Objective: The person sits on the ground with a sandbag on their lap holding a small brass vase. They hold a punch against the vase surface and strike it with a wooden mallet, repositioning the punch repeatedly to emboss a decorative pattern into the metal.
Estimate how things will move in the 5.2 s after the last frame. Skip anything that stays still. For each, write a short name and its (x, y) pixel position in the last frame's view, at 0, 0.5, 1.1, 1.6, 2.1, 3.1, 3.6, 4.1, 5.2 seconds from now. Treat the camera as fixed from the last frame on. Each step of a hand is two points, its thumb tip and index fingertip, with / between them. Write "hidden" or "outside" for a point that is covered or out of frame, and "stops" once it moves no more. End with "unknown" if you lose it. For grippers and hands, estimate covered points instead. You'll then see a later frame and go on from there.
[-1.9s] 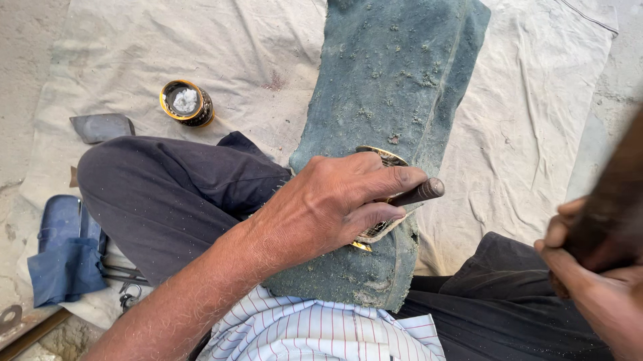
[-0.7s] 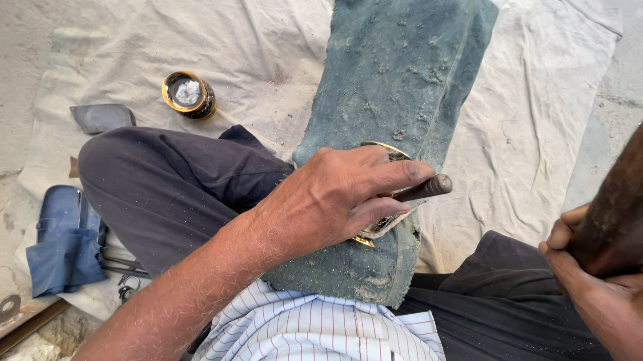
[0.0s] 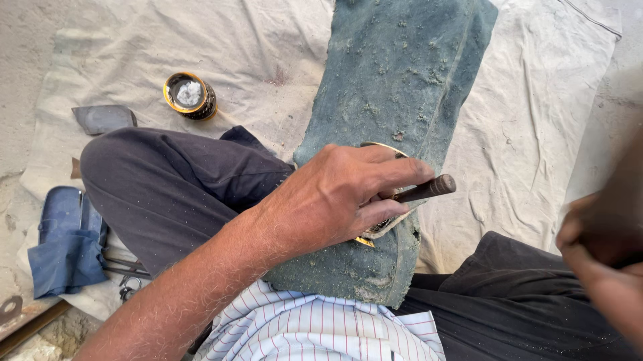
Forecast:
dark metal punch: (422, 191) (418, 189) (415, 195) (417, 194) (390, 161) (432, 183) stops
wooden mallet stick: (615, 206) (616, 189) (536, 210) (600, 194) (596, 218) (522, 192) (547, 178) (527, 208) (605, 238)
left hand: (406, 216)/(431, 172) (402, 215)/(431, 171) (399, 217)/(429, 175) (400, 219)/(432, 175) (390, 191)/(399, 144) (415, 208)/(442, 161) (416, 208)/(443, 163) (414, 208)/(435, 167) (414, 208)/(440, 161)
right hand: (571, 236)/(580, 210) (580, 244)/(557, 225) (578, 244)/(579, 205) (572, 249)/(577, 224) (537, 236)/(564, 208) (540, 245)/(543, 208) (534, 238)/(541, 203) (545, 236)/(553, 215) (563, 248)/(571, 223)

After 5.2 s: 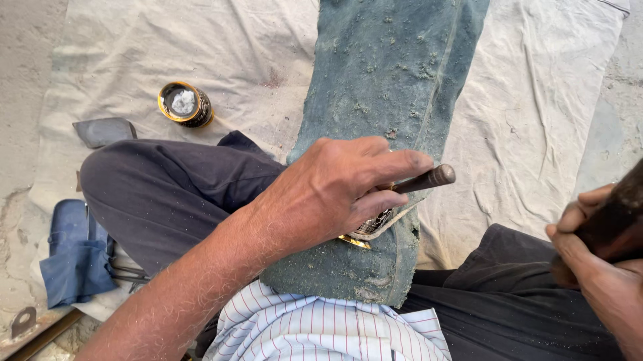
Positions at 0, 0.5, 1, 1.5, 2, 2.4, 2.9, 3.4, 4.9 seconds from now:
dark metal punch: (422, 182) (423, 180) (420, 182) (419, 187) (420, 184) (421, 190) (354, 146) (410, 158) (415, 171)
wooden mallet stick: (611, 226) (613, 213) (539, 200) (608, 183) (593, 239) (573, 254) (594, 239) (593, 221) (523, 190)
left hand: (404, 206)/(427, 158) (404, 206)/(429, 160) (403, 204)/(429, 155) (400, 210)/(426, 163) (403, 209)/(420, 167) (407, 214)/(427, 173) (367, 179)/(360, 136) (399, 191)/(414, 143) (405, 195)/(430, 145)
right hand: (568, 238)/(574, 212) (554, 238)/(562, 203) (555, 238)/(563, 206) (575, 228)/(585, 220) (553, 226)/(574, 208) (558, 216)/(564, 218) (570, 222)/(603, 197) (572, 226)/(603, 192) (509, 218)/(528, 206)

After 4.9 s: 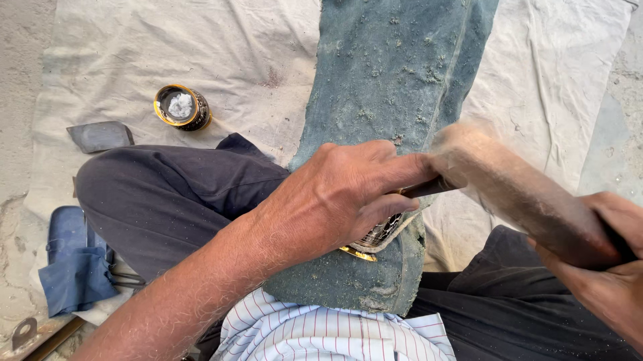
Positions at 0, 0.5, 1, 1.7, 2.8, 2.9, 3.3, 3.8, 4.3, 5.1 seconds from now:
dark metal punch: (426, 188) (415, 161) (432, 176) (433, 178) (431, 178) (431, 177) (425, 169) (434, 182) (436, 170) (439, 174)
wooden mallet stick: (532, 199) (625, 186) (551, 185) (611, 165) (549, 201) (634, 231) (622, 264) (616, 162) (632, 229) (597, 163)
left hand: (415, 211)/(442, 162) (413, 200)/(422, 149) (416, 207)/(434, 158) (416, 207)/(438, 161) (415, 208)/(438, 157) (417, 207)/(438, 156) (417, 203)/(428, 154) (417, 211)/(437, 163) (423, 207)/(445, 157) (421, 208)/(450, 159)
right hand: (518, 227)/(537, 214) (532, 235)/(549, 226) (548, 241)/(573, 218) (560, 242)/(575, 232) (549, 239)/(580, 218) (561, 236)/(590, 225) (572, 238)/(598, 236) (564, 236)/(563, 257) (554, 249)/(578, 244) (530, 248)/(557, 207)

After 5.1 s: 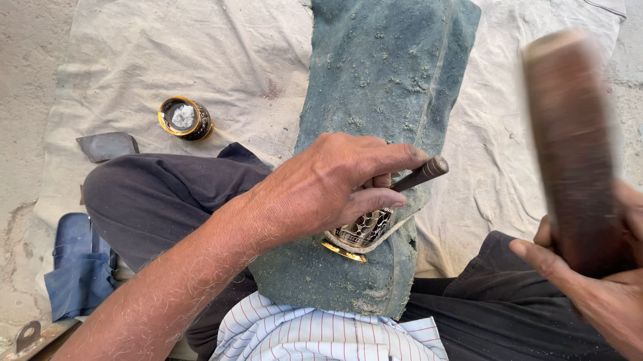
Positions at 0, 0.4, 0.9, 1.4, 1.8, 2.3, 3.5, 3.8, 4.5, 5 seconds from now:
dark metal punch: (418, 175) (418, 179) (418, 177) (417, 177) (415, 176) (404, 160) (396, 167) stops
wooden mallet stick: (575, 165) (544, 183) (553, 206) (563, 187) (595, 171) (608, 290) (574, 149) (541, 182) (625, 129) (629, 154)
left hand: (402, 208)/(427, 161) (400, 210)/(425, 164) (400, 209)/(425, 160) (400, 209)/(427, 160) (398, 208)/(424, 159) (393, 196)/(410, 144) (387, 199)/(396, 150) (386, 201)/(399, 153) (388, 200)/(399, 149) (389, 198)/(399, 147)
right hand: (515, 249)/(540, 208) (518, 257)/(531, 206) (532, 258)/(548, 227) (536, 263)/(546, 221) (542, 259)/(559, 227) (557, 252)/(584, 257) (557, 237)/(569, 198) (553, 240)/(564, 206) (554, 234)/(572, 208) (551, 214)/(567, 203)

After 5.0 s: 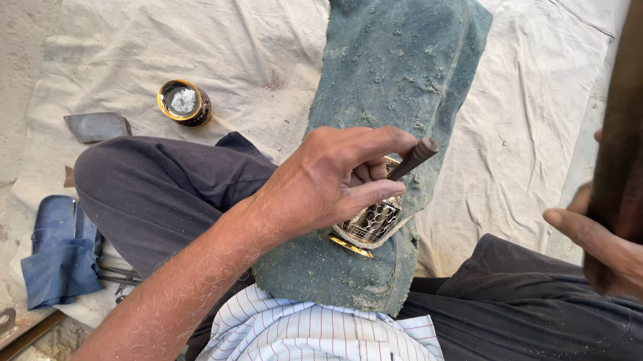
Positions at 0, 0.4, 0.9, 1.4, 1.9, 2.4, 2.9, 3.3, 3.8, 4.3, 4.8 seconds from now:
dark metal punch: (411, 161) (413, 166) (404, 174) (409, 163) (410, 164) (414, 191) (414, 187) (371, 172) (342, 181) (329, 183) (340, 181)
wooden mallet stick: (620, 165) (615, 152) (548, 168) (590, 154) (539, 192) (579, 178) (593, 292) (556, 179) (457, 216) (450, 207) (444, 207)
left hand: (404, 194)/(418, 144) (401, 200)/(417, 148) (400, 198)/(413, 158) (401, 194)/(415, 143) (396, 195)/(413, 147) (403, 221)/(416, 177) (403, 214)/(418, 172) (380, 203)/(381, 151) (345, 205)/(348, 161) (342, 205)/(343, 172) (350, 212)/(347, 168)
right hand: (545, 219)/(558, 209) (542, 227)/(565, 226) (554, 244)/(570, 222) (550, 251)/(566, 225) (554, 255)/(558, 214) (512, 243)/(533, 193) (547, 252)/(568, 254) (503, 245)/(518, 203) (434, 256)/(422, 219) (421, 252)/(417, 214) (422, 246)/(422, 208)

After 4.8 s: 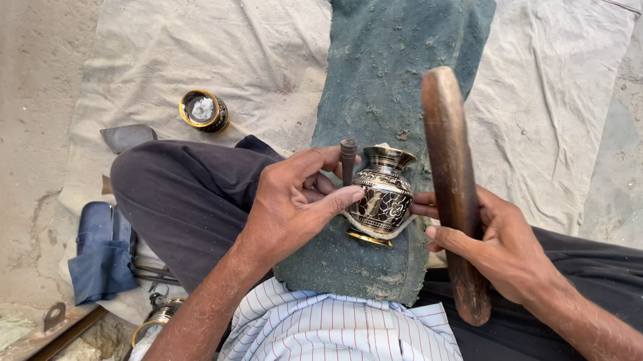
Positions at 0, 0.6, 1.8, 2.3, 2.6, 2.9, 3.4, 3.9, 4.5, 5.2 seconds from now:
dark metal punch: (348, 168) (389, 196) (392, 190) (393, 192) (394, 192) (393, 190) (390, 194) (224, 199) (317, 214) (380, 190)
wooden mallet stick: (455, 193) (557, 158) (596, 158) (582, 182) (565, 183) (575, 185) (546, 178) (552, 328) outside (545, 354)
left hand: (358, 197)/(354, 156) (387, 215)/(389, 178) (387, 214)/(393, 174) (389, 217)/(395, 175) (388, 218)/(396, 174) (389, 216)/(395, 174) (386, 214)/(391, 179) (227, 213)/(222, 188) (326, 238)/(322, 202) (389, 222)/(384, 182)
right hand: (433, 231)/(433, 195) (525, 259)/(532, 221) (625, 236)/(637, 225) (624, 233)/(642, 222) (622, 233)/outside (634, 234)/outside (621, 197)/(615, 161) (445, 296)/(480, 281) (423, 307)/(456, 313) (417, 295)/(450, 294)

